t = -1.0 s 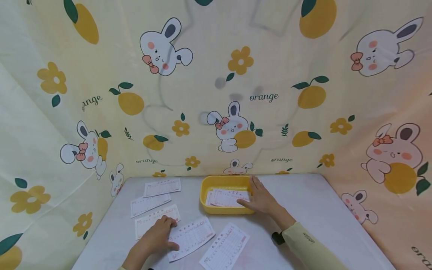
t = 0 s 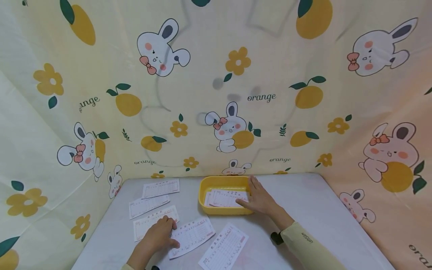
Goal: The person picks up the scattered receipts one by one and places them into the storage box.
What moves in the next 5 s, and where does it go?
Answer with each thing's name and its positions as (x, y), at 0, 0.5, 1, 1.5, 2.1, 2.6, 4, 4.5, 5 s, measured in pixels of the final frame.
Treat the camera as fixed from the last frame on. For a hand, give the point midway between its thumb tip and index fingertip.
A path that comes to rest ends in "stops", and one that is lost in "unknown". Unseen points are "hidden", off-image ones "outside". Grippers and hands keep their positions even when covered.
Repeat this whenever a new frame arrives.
white printed receipt: (190, 236) (190, 236) (190, 238) (189, 230) (188, 216) (191, 204) (209, 187) (215, 183) (220, 186)
left hand: (181, 238) (182, 238) (180, 230) (178, 220) (174, 210) (177, 202) (196, 184) (201, 182) (207, 183)

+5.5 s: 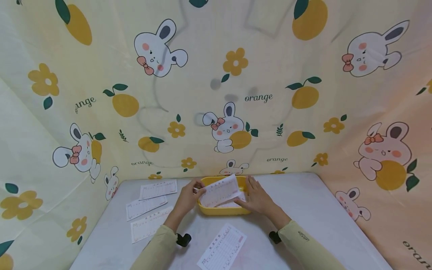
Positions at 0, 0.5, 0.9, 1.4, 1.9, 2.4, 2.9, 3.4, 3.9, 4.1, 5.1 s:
left hand: (209, 188) (211, 189) (212, 190) (209, 190) (203, 192) (200, 204) (202, 216) (210, 229) (213, 241) (213, 245) (209, 237)

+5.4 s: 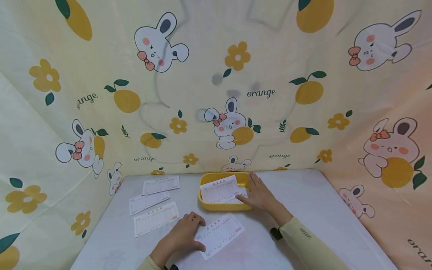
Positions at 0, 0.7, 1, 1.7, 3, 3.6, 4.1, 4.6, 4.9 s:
white printed receipt: (219, 236) (217, 234) (216, 236) (217, 235) (203, 220) (197, 197) (201, 185) (205, 184) (208, 185)
left hand: (210, 237) (207, 235) (207, 237) (205, 229) (190, 207) (182, 195) (186, 186) (192, 182) (196, 183)

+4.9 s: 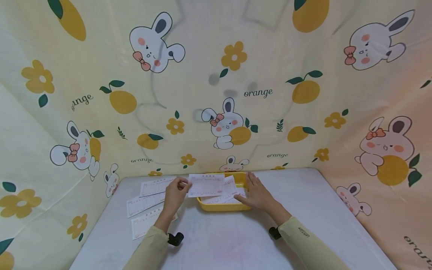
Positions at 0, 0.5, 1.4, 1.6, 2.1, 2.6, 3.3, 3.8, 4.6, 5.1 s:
white printed receipt: (206, 185) (213, 187) (218, 188) (218, 188) (219, 189) (219, 193) stops
left hand: (194, 183) (201, 184) (205, 185) (207, 185) (205, 184) (200, 187) (187, 197) (174, 204) (154, 215) (146, 219)

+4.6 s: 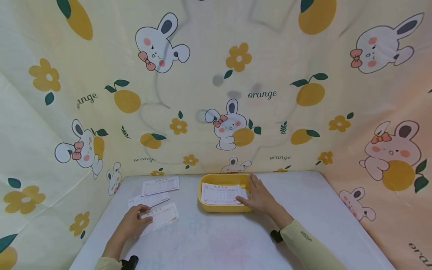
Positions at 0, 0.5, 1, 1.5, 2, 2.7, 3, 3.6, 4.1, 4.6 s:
cream-white printed receipt: (159, 218) (159, 218) (156, 219) (157, 219) (157, 218) (157, 219) (159, 220) (161, 213) (164, 205) (170, 198)
left hand: (155, 214) (148, 218) (143, 221) (143, 222) (142, 223) (140, 222) (142, 220) (143, 212) (146, 206) (151, 201)

